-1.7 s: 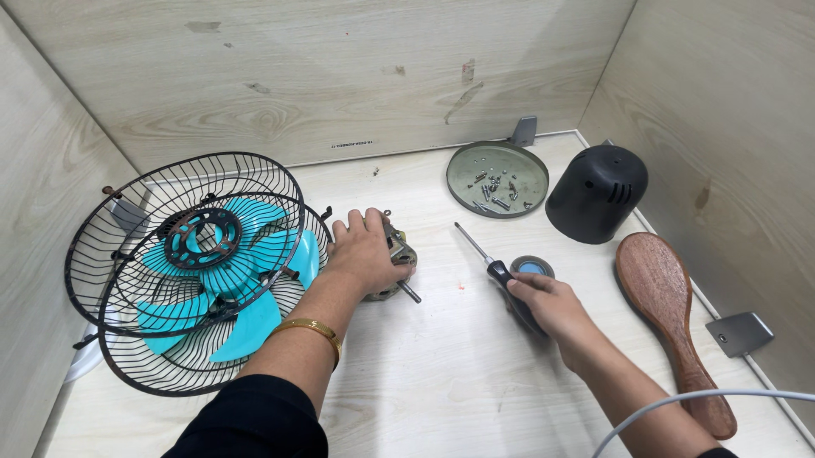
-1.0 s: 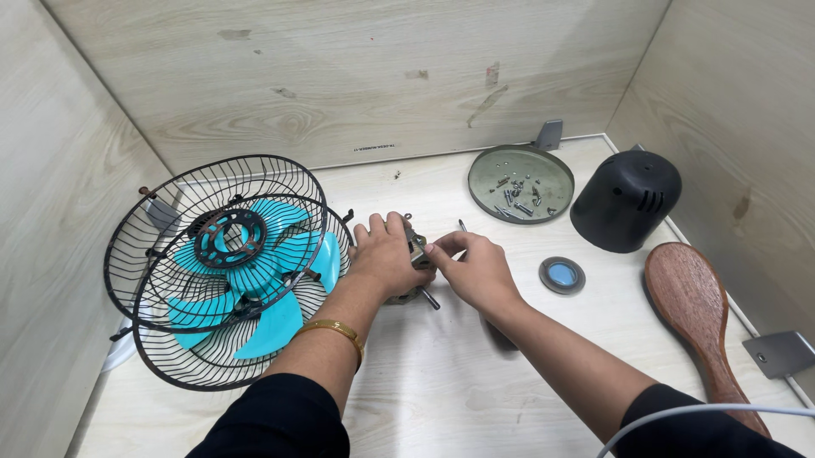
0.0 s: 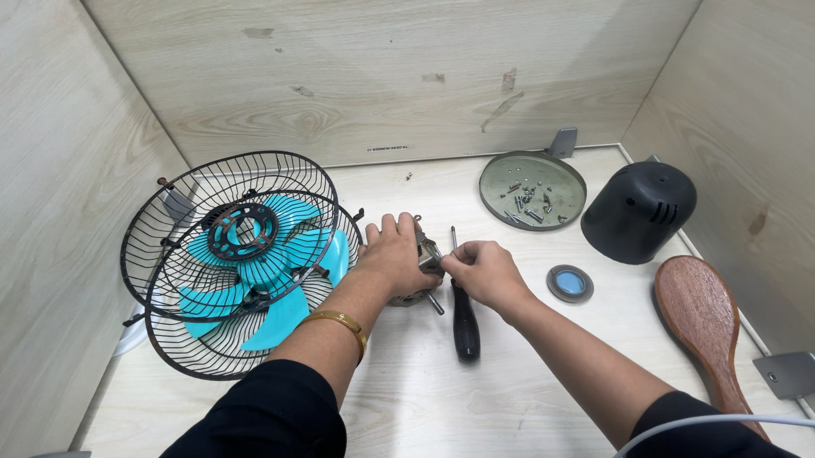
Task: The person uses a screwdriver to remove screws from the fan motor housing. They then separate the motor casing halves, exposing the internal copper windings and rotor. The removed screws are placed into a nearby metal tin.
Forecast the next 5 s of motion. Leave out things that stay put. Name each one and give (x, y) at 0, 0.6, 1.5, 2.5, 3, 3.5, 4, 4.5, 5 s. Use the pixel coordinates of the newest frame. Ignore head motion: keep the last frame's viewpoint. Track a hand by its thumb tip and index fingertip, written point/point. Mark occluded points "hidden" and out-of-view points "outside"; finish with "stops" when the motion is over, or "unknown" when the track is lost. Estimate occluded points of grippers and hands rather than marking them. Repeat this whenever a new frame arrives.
rear metal motor casing half: hidden (409, 253) (389, 272) hidden hidden (397, 293) (403, 281) (409, 275) (409, 272)
front metal motor casing half: (427, 267) (427, 271) (418, 285) (434, 278) (430, 279) (436, 284) (441, 279) (472, 281) (468, 282)
motor core with copper windings and rotor: (419, 254) (418, 261) (407, 266) (425, 265) (421, 266) (418, 277) (425, 272) (441, 286) (440, 281)
long metal screw: (436, 256) (541, 228) hidden hidden hidden hidden hidden hidden hidden
left hand: (438, 289)/(413, 233) (441, 289)/(412, 237) (426, 227)/(413, 232) (440, 292)/(426, 225) (436, 295)/(416, 226) (447, 299)/(401, 254) (454, 317)/(410, 241) (427, 269)/(400, 239) (406, 286)/(401, 247)
right hand: (444, 262)/(451, 272) (544, 237)/(550, 247) (453, 225)/(446, 227) (565, 222)/(563, 208) (546, 215)/(537, 195) (416, 331)/(438, 240) (430, 330)/(436, 239) (451, 325)/(473, 241) (441, 333)/(449, 248)

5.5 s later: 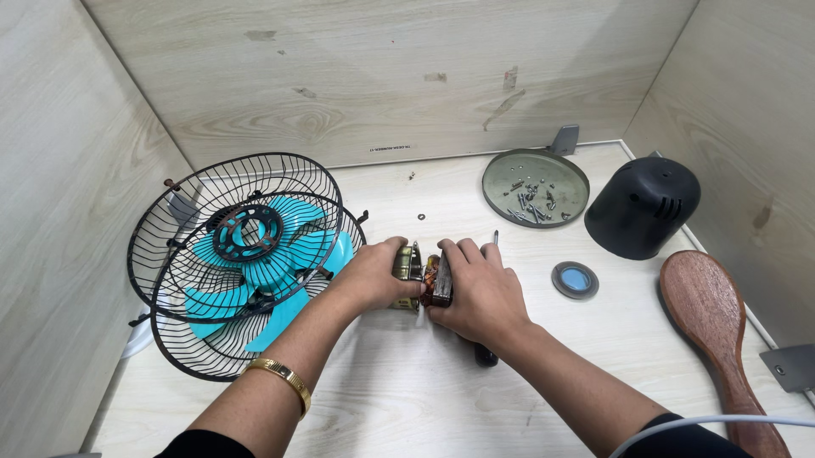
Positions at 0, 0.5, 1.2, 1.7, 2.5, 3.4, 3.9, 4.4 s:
rear metal motor casing half: (406, 272) (404, 233) stops
front metal motor casing half: (453, 280) (484, 277) (486, 282) (487, 286) (487, 284) (501, 280) (557, 231) (489, 243)
motor core with copper windings and rotor: (439, 280) (469, 273) (464, 275) (468, 281) (445, 286) (451, 289) (461, 291) (462, 295)
left hand: (420, 295)/(400, 243) (403, 244)/(379, 211) (453, 258)/(444, 232) (459, 303)/(464, 243) (462, 314)/(435, 254) (471, 317)/(448, 260) (471, 320)/(457, 246) (466, 339)/(458, 253)
right hand: (437, 320)/(449, 247) (446, 304)/(487, 243) (448, 309)/(478, 241) (460, 329)/(471, 235) (489, 330)/(488, 253) (528, 273)/(519, 254) (573, 235)/(569, 220) (511, 247)/(513, 226)

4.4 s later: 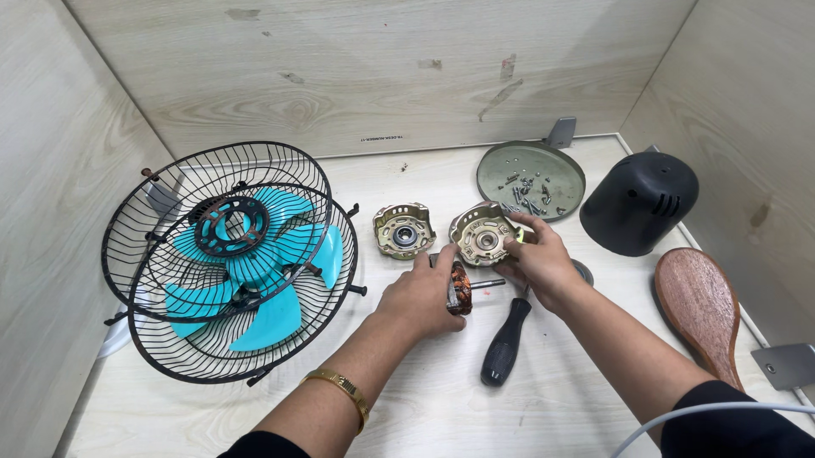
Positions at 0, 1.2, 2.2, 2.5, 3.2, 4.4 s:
motor core with copper windings and rotor: (456, 289) (486, 198) (453, 209) (436, 204) (456, 213) (459, 283)
left hand: (459, 334)/(453, 245) (517, 246)/(463, 127) (460, 161)/(464, 212) (413, 156)/(445, 210) (426, 173)/(471, 229) (491, 310)/(434, 256)
right hand: (507, 240)/(509, 219) (522, 180)/(482, 168) (511, 190)/(478, 204) (477, 235)/(484, 187) (461, 235)/(489, 199) (471, 244)/(459, 250)

